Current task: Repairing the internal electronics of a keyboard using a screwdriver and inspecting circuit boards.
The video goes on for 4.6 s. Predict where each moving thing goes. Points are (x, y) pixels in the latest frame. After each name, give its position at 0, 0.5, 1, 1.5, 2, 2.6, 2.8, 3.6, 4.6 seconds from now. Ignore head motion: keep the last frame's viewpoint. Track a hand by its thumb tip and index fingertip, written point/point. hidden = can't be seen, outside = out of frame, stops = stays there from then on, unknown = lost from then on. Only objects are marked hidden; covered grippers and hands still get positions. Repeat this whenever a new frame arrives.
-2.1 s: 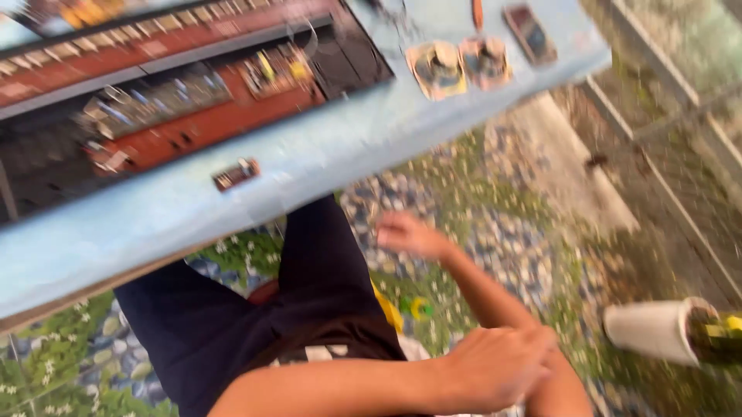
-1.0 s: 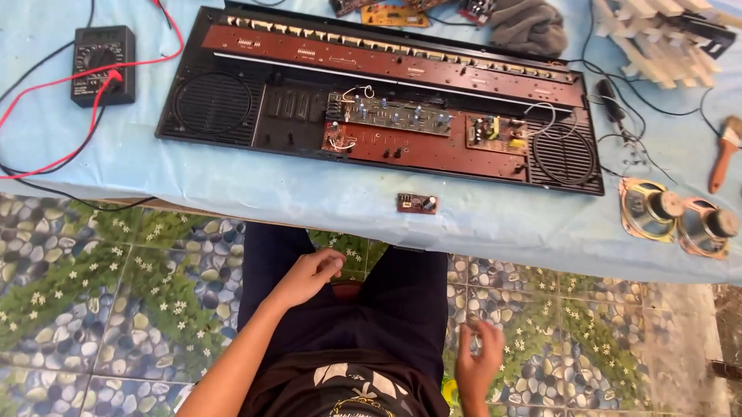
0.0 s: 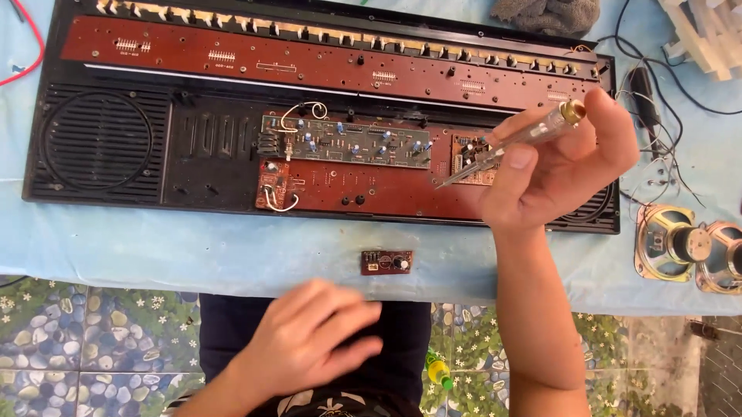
small brown and green circuit board: (386, 262) (394, 260) (465, 88) (430, 105) (438, 104) (441, 108) (441, 109) (444, 107) (439, 92)
clear-handled tester screwdriver: (516, 142) (551, 131) (553, 131) (489, 165) (488, 158) (495, 167) (498, 163) (493, 164) (503, 158)
left hand: (380, 343)/(373, 311) (402, 271)/(395, 263) (464, 101)/(497, 97) (414, 111)/(455, 103) (411, 103)/(461, 105) (406, 104)/(458, 108) (405, 105)/(456, 112) (451, 131)/(453, 100) (442, 121)/(416, 61)
right hand: (528, 141)/(581, 113) (568, 129)/(631, 93) (535, 135)/(557, 85) (459, 124)/(467, 118) (458, 114)/(462, 114) (465, 118)/(465, 120) (460, 121)/(465, 123) (467, 113)/(469, 109) (466, 112)/(473, 108)

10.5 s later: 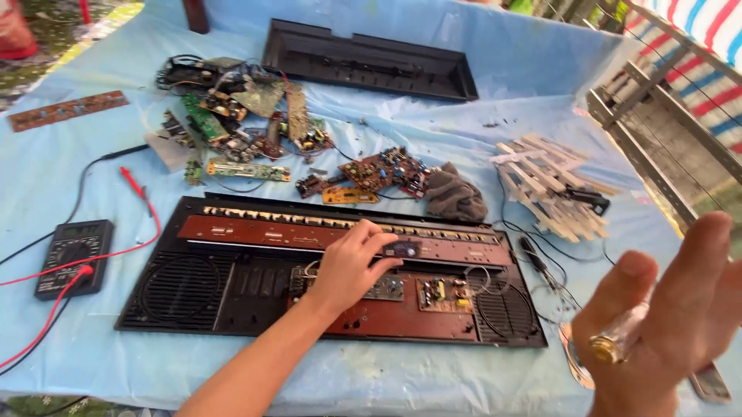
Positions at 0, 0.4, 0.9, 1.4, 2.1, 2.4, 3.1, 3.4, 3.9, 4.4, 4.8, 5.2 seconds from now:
small brown and green circuit board: (401, 249) (402, 247) (404, 247) (406, 251) (408, 248) (406, 248) (407, 251) (407, 243) (405, 241) (413, 247) (416, 253) (418, 254)
clear-handled tester screwdriver: (624, 331) (484, 258) (440, 283) (439, 283) (446, 279) (539, 293) (618, 330) (470, 256) (438, 282) (447, 282) (447, 289) (456, 290)
left hand: (401, 263)/(396, 238) (397, 259)/(394, 238) (398, 255)/(395, 237) (399, 256)/(401, 237) (400, 253)/(399, 237) (399, 254)/(398, 236) (400, 259)/(401, 241) (396, 249)/(399, 230) (395, 246)/(399, 228) (401, 248)/(405, 232) stops
right hand: (645, 258)/(721, 229) (480, 234)/(472, 214) (418, 259)/(421, 234) (419, 257)/(425, 239) (428, 251)/(429, 236) (565, 287)/(611, 272) (587, 397)/(583, 378) (449, 226)/(437, 210) (421, 251)/(422, 232) (429, 251)/(430, 236) (429, 258)/(430, 264) (439, 258)/(431, 265)

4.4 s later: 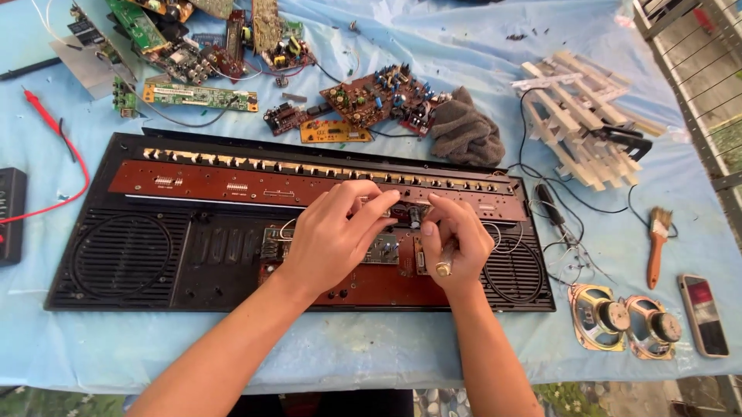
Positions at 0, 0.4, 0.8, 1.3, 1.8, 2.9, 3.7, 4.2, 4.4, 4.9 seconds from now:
small brown and green circuit board: (406, 212) (409, 220) (412, 221) (410, 223) (408, 222) (407, 217) (373, 193) stops
clear-handled tester screwdriver: (446, 257) (446, 264) (457, 268) (455, 265) (450, 266) (452, 258) (494, 236) (472, 228) (466, 226) (459, 221)
left hand: (391, 213)/(396, 193) (389, 219)/(402, 202) (391, 219)/(403, 201) (389, 220)/(403, 203) (387, 217)/(402, 205) (403, 231)/(404, 196) (365, 216)/(383, 177) (369, 214)/(377, 163) (375, 219)/(383, 164) (375, 219)/(377, 165)
right hand: (426, 218)/(429, 197) (425, 226)/(426, 230) (438, 228)/(428, 232) (425, 232)/(427, 241) (426, 232)/(428, 242) (426, 232)/(449, 186) (522, 233)/(486, 219) (502, 242)/(506, 226) (496, 241)/(499, 223) (487, 231)/(491, 220)

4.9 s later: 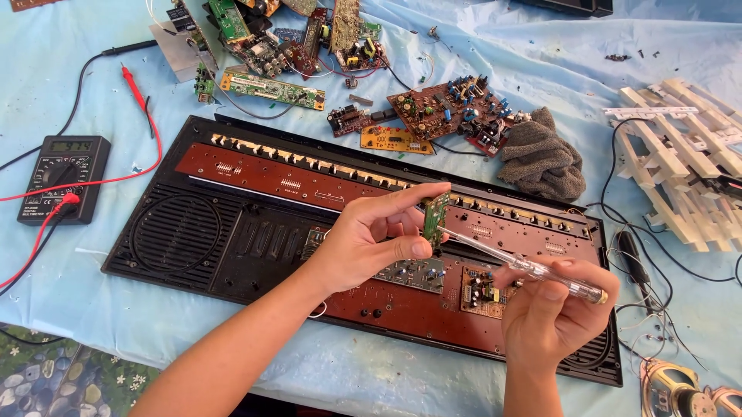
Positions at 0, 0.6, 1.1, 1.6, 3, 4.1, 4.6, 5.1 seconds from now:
small brown and green circuit board: (435, 220) (434, 229) (427, 244) (419, 246) (410, 251) hidden (399, 242) (413, 242)
clear-handled tester screwdriver: (525, 265) (522, 269) (486, 256) (476, 253) (481, 256) (507, 256) (507, 270) (483, 250)
left hand: (429, 248)/(441, 187) (425, 240)/(447, 200) (423, 225)/(444, 233) (416, 222)/(429, 252) (421, 228)/(428, 249) unknown
right hand: (560, 285)/(565, 272) (558, 279)/(554, 272) (517, 261)/(520, 251) (511, 256)/(510, 248) (507, 252)/(505, 250) (514, 257)/(513, 246) (533, 267)/(527, 265) (516, 252)/(517, 246)

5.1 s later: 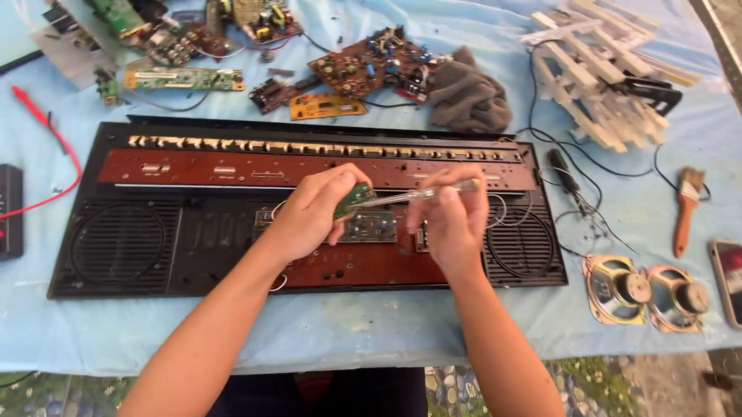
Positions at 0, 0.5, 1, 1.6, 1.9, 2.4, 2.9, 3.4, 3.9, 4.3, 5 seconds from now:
small brown and green circuit board: (351, 200) (356, 198) (356, 200) (359, 205) (363, 205) (363, 201) (338, 183) (334, 164) (339, 173) (341, 181) (340, 181)
clear-handled tester screwdriver: (417, 193) (416, 194) (412, 195) (410, 194) (410, 193) (411, 193) (436, 190) (433, 191) (440, 189) (439, 192) (434, 192)
left hand: (348, 175)/(373, 191) (340, 174)/(368, 193) (345, 175)/(366, 201) (354, 181)/(366, 214) (360, 182)/(371, 215) (357, 181)/(375, 203) (325, 155)/(355, 167) (329, 166)/(334, 123) (353, 193)/(344, 154) (355, 202)/(344, 164) (357, 201)/(348, 168)
right hand: (446, 188)/(447, 182) (442, 190)/(445, 184) (440, 188)/(443, 182) (438, 184)/(437, 179) (439, 181)/(438, 177) (439, 183)/(440, 179) (464, 187)/(466, 180) (474, 198)/(467, 188) (482, 198)/(473, 186) (478, 200)/(472, 191) (471, 201)/(463, 186)

